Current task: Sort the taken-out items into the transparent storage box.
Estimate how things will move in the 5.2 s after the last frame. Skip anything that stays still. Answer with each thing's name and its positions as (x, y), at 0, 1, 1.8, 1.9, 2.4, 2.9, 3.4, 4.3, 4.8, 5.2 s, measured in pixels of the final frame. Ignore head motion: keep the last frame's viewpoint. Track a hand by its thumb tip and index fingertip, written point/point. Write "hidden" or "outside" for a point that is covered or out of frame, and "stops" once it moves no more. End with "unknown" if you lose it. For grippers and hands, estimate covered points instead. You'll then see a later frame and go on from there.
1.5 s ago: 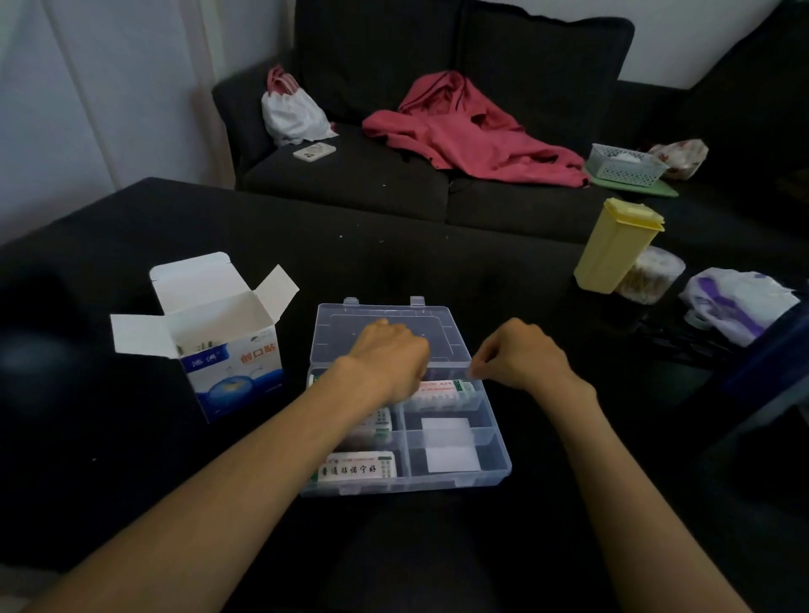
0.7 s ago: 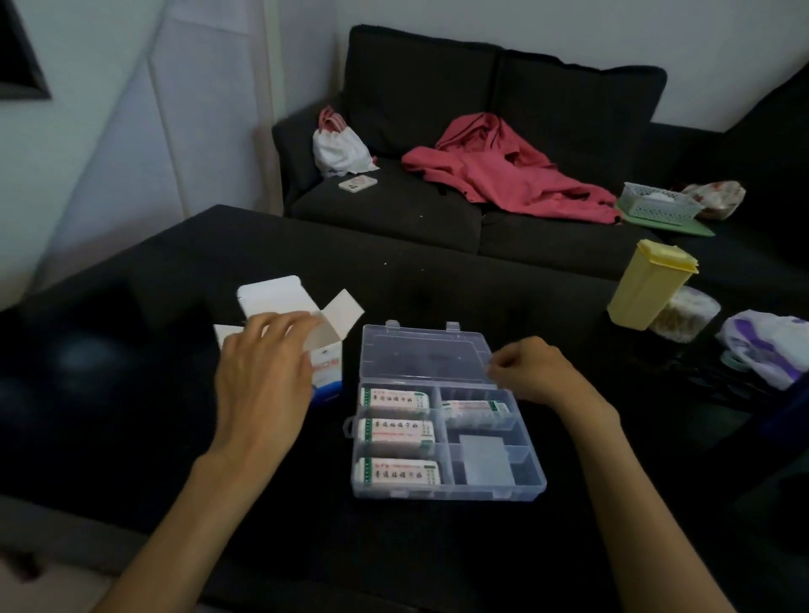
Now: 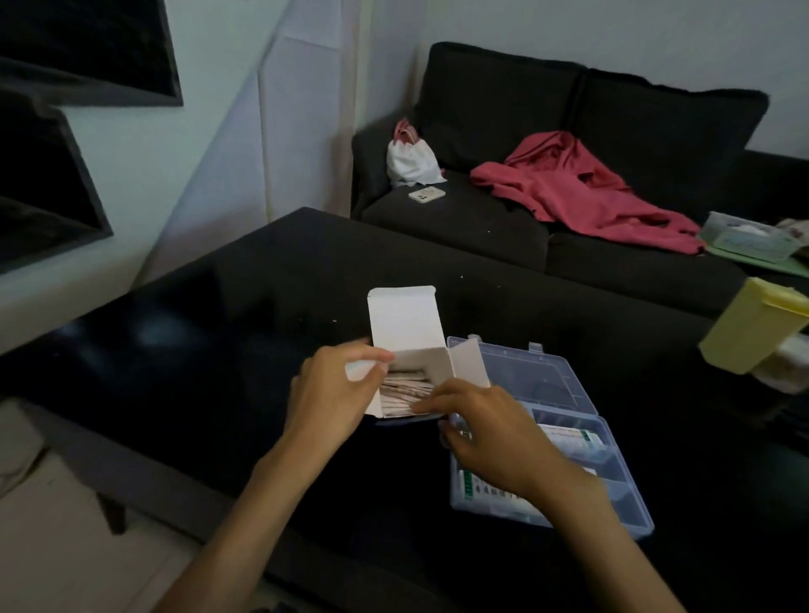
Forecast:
white and blue cardboard bandage box: (411, 369) (410, 345) (387, 354) (386, 351) (379, 354) stops
bunch of wrapped adhesive bandages: hidden (398, 374) (413, 309) (425, 313) (561, 394) (594, 402) (589, 394) (582, 409) (572, 418) (569, 426)
left hand: (386, 360)/(395, 354) (378, 354)/(391, 331) (345, 327)/(333, 296) (350, 298)/(329, 267) (545, 385)/(547, 370) (572, 401)/(573, 390) (561, 394)/(563, 385) (543, 405)/(555, 391) (548, 399)/(559, 392) (557, 407)/(551, 404)
right hand: (433, 420)/(405, 395) (404, 370)/(413, 387) (437, 310)/(423, 297) (450, 316)/(437, 300) (572, 380)/(559, 377) (601, 390)/(582, 400) (621, 370)/(593, 388) (587, 408)/(583, 386) (576, 416)/(565, 407) (568, 423)/(565, 418)

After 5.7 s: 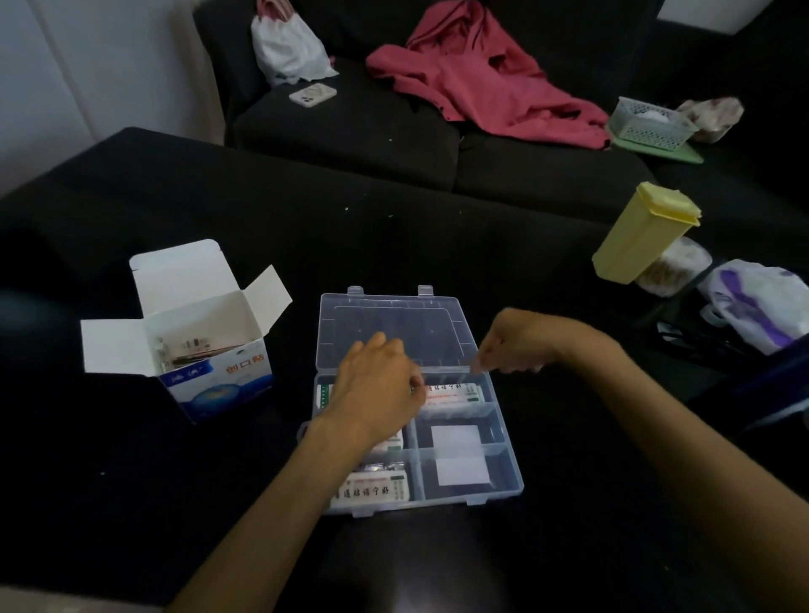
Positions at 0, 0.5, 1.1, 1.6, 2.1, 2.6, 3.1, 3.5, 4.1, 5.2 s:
white and blue cardboard bandage box: (209, 349) (209, 349) (209, 349) (209, 349) (211, 342) (238, 343) (239, 335) (230, 326) (223, 347) (223, 347)
bunch of wrapped adhesive bandages: hidden hidden hidden hidden hidden hidden hidden (226, 357) (339, 330) (415, 369)
left hand: (434, 377)/(433, 373) (432, 376)/(432, 367) (433, 378)/(432, 372) (431, 378)/(432, 369) (137, 309)/(119, 274) (156, 338)/(142, 327) (176, 324)/(154, 347) (166, 314)/(150, 322) (133, 299)/(63, 256) (418, 370)/(422, 357)
right hand: (471, 365)/(482, 371) (474, 389)/(474, 399) (485, 382)/(495, 396) (454, 385)/(456, 379) (290, 297)/(275, 278) (240, 394)/(236, 377) (236, 350)/(244, 337) (237, 339)/(200, 328) (348, 339)/(330, 323) (474, 354)/(472, 344)

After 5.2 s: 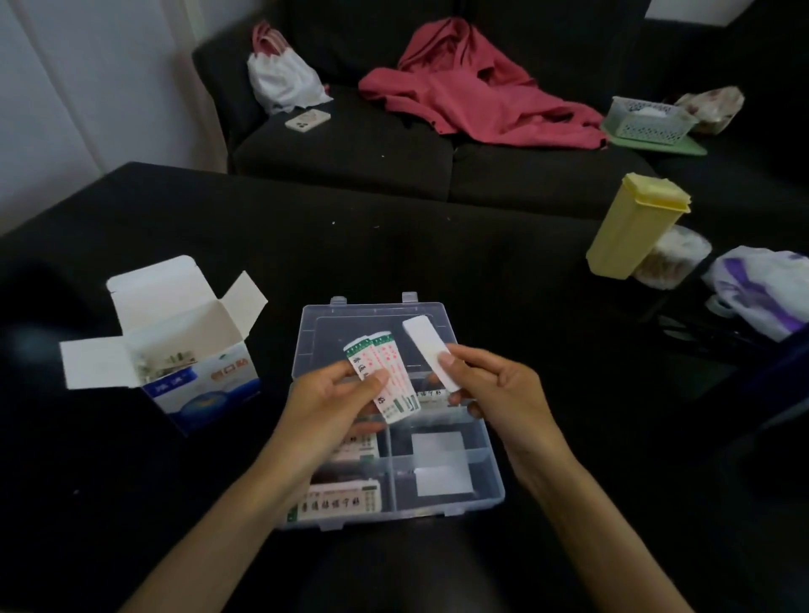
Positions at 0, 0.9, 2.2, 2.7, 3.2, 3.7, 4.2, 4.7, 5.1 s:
white and blue cardboard bandage box: (192, 360) (192, 360) (192, 360) (192, 360) (192, 360) (192, 360) (190, 354) (230, 357) (225, 350)
bunch of wrapped adhesive bandages: (386, 374) (415, 390) (427, 440) stops
left hand: (386, 375)/(390, 361) (407, 382)/(430, 378) (410, 410)/(421, 401) (414, 424)/(407, 427) (417, 427)/(411, 425) (391, 375)/(391, 373) (124, 352)/(76, 281) (154, 351)/(162, 337) (159, 347)/(166, 342)
right hand: (442, 354)/(441, 344) (443, 360)/(440, 309) (437, 427)/(429, 419) (445, 413)/(428, 400) (471, 406)/(479, 430) (470, 409)/(457, 407) (207, 307)/(186, 283) (217, 395)/(210, 371) (192, 370)/(203, 357)

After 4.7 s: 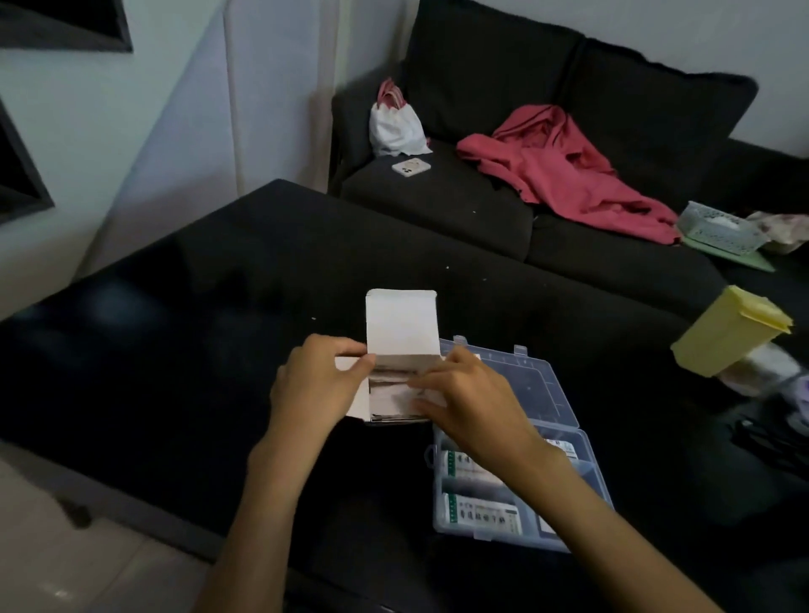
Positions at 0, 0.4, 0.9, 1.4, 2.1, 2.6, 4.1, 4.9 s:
white and blue cardboard bandage box: (402, 370) (399, 363) (391, 351) (418, 353) (418, 353) (418, 353) (407, 367) (403, 362)
thin stack of wrapped adhesive bandages: hidden hidden (408, 347) (514, 374) (551, 458) (547, 489) hidden (552, 488)
left hand: (371, 354)/(369, 343) (373, 352)/(368, 347) (366, 326)/(361, 320) (492, 338)/(486, 336) (550, 443)/(550, 429) (548, 458)/(559, 452) (385, 335)/(382, 342) (380, 326)/(374, 333)
right hand: (411, 400)/(404, 379) (379, 375)/(381, 365) (419, 348)/(409, 345) (521, 381)/(505, 383) (581, 457)/(570, 443) (564, 479)/(556, 474) (419, 392)/(397, 375) (402, 398)/(400, 401)

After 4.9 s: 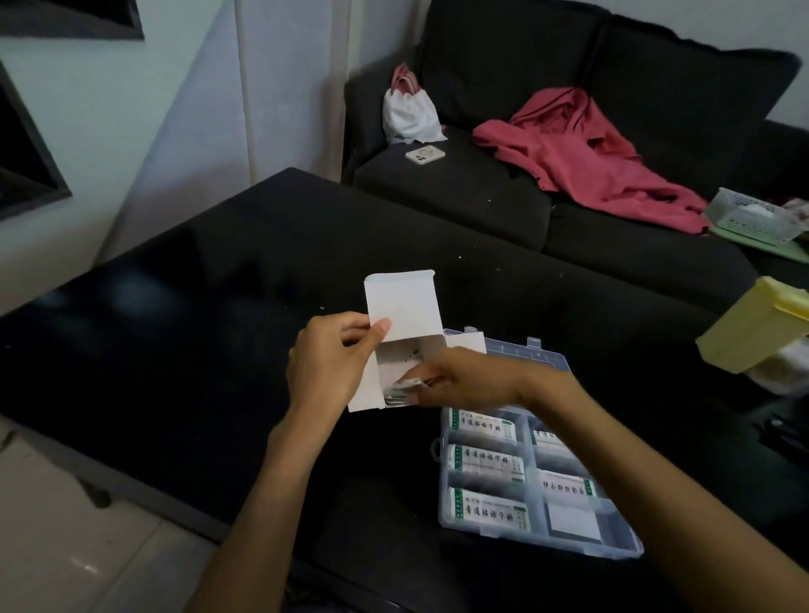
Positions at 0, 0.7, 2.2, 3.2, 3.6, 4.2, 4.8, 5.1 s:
white and blue cardboard bandage box: (410, 354) (391, 329) (417, 331) stops
thick bunch of wrapped adhesive bandages: (404, 391) (443, 320) (585, 422) (595, 448) (580, 437) (592, 444) (587, 452) (585, 459)
left hand: (387, 316)/(380, 324) (360, 312)/(341, 286) (577, 437)/(581, 441) (594, 457)/(596, 473) (590, 447)/(586, 453) (601, 478)/(582, 483) (596, 459)/(589, 447) (562, 444)/(571, 406)
right hand: (408, 391)/(407, 394) (447, 320)/(437, 312) (590, 421)/(581, 426) (591, 425)/(573, 412) (582, 435)/(565, 427) (599, 421)/(607, 394) (601, 435)/(587, 416) (598, 451)/(594, 439)

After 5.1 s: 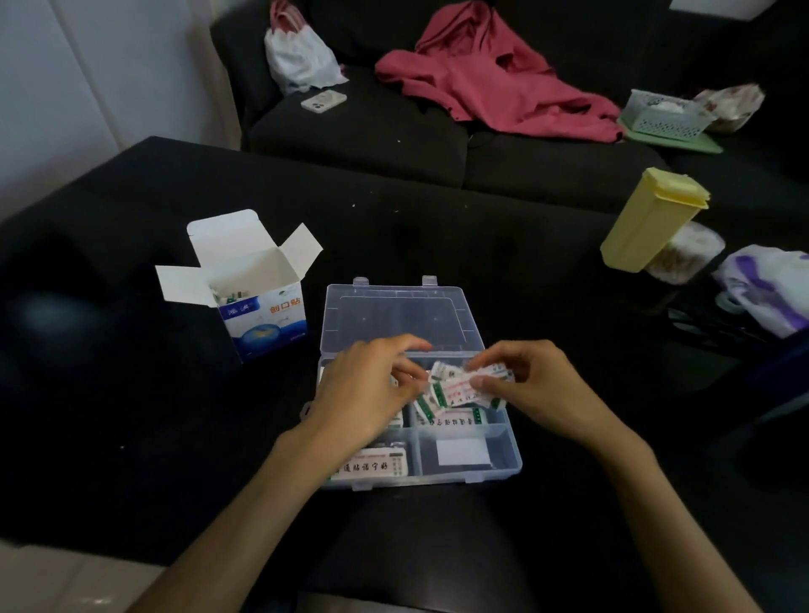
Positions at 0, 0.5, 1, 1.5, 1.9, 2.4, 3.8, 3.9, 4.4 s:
thick bunch of wrapped adhesive bandages: (458, 389) (447, 406) (451, 413) (456, 412) (453, 412) (461, 413) (455, 418) stops
left hand: (432, 380)/(440, 339) (429, 383)/(458, 370) (436, 391)/(434, 384) (436, 383)/(448, 361) (446, 389)/(442, 378) (445, 399)/(443, 390) (436, 392)/(431, 399) (437, 392)/(430, 396) (435, 377)/(426, 372)
right hand: (472, 378)/(465, 367) (449, 409)/(445, 380) (466, 392)/(446, 373) (461, 411)/(455, 398) (465, 393)/(450, 390) (489, 394)/(497, 386) (474, 378)/(476, 383) (484, 365)/(500, 377) (479, 398)/(484, 400)

